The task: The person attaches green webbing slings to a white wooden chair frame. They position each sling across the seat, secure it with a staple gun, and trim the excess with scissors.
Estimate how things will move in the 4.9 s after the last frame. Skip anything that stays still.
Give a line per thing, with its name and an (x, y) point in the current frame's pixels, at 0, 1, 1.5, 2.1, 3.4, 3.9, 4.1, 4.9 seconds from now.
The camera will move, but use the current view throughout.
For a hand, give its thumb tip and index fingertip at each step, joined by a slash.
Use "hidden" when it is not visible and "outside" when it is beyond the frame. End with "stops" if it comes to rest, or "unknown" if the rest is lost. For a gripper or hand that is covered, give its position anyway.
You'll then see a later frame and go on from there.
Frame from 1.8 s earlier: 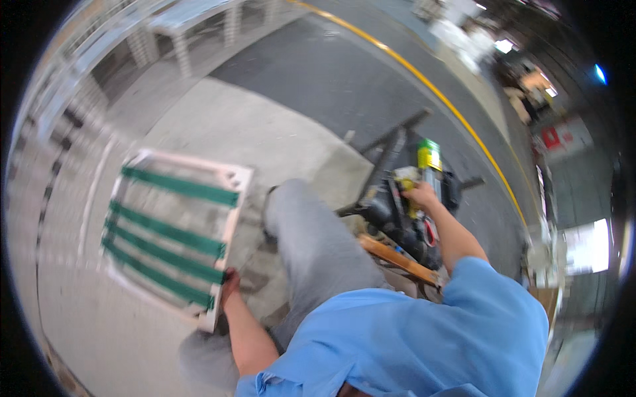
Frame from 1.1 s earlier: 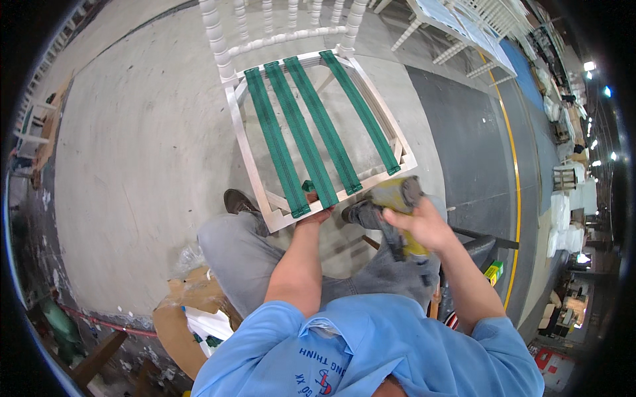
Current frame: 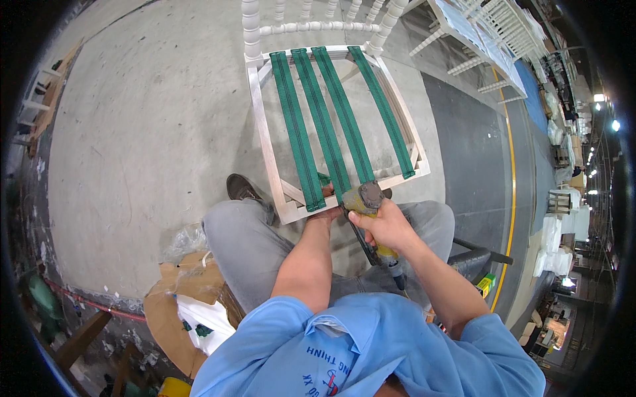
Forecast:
yellow pneumatic staple gun: (375, 220) (398, 224) (380, 213) (376, 217) (465, 292) stops
red and white scissors: (444, 325) (444, 325) (444, 325) (444, 325) (444, 325) (454, 331) (479, 307) (364, 193)
green webbing strip: (325, 182) (338, 205) (324, 203) (323, 203) (311, 219) (331, 208) stops
left hand: (321, 175)/(335, 177) (339, 180)/(344, 186) (335, 172)/(340, 175) (336, 171)/(341, 178) (320, 194)/(323, 185) (336, 195)/(337, 199) (330, 178)/(335, 188) (338, 179)/(339, 190)
right hand: (351, 213)/(358, 217) (379, 208)/(380, 212) (356, 204)/(362, 203) (353, 208)/(358, 207) (454, 303)/(453, 310) (449, 337)/(457, 326) (468, 316)/(479, 297) (376, 203)/(366, 189)

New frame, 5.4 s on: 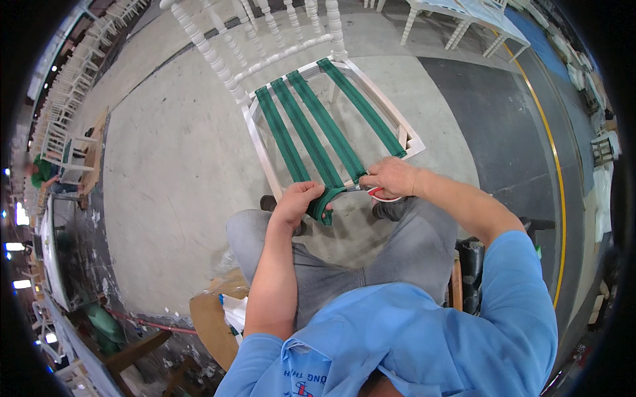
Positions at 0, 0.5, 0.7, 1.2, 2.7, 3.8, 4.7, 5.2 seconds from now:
red and white scissors: (369, 189) (395, 175) (503, 195) (496, 313) hidden hidden hidden hidden
green webbing strip: (320, 206) (315, 200) (356, 196) (381, 176) (358, 192) (359, 201) (347, 157) (346, 162)
left hand: (324, 184)/(328, 191) (315, 184)/(319, 183) (353, 198)/(352, 195) (372, 186)/(370, 173) (347, 176)/(346, 177) (349, 183)/(342, 172) (330, 145)/(322, 131) (333, 116)/(326, 99)
right hand: (376, 198)/(365, 183) (397, 189)/(398, 169) (491, 198)/(502, 186) (487, 323)/(500, 314) (365, 201)/(360, 194) (364, 178)/(361, 170) (337, 99)/(337, 100) (327, 92)/(328, 93)

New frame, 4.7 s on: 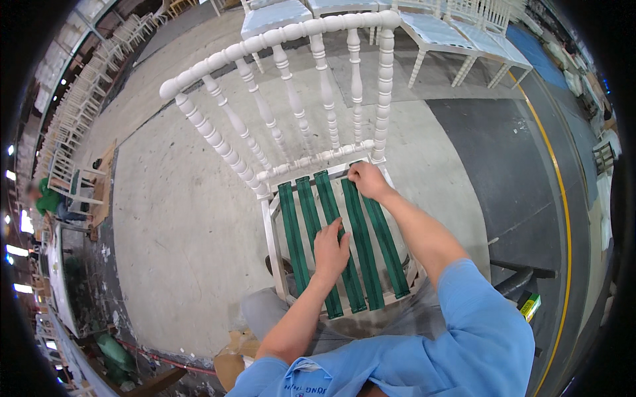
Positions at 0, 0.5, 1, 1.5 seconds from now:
green webbing strip: (362, 241) (361, 242) (362, 243) (351, 250)
left hand: (346, 233)/(339, 218) (348, 196)/(341, 177) (347, 194)/(339, 173) (340, 188)/(335, 167)
right hand: (352, 177)/(352, 177) (341, 165)/(342, 165) (421, 213)/(420, 208) (493, 330)/(496, 331)

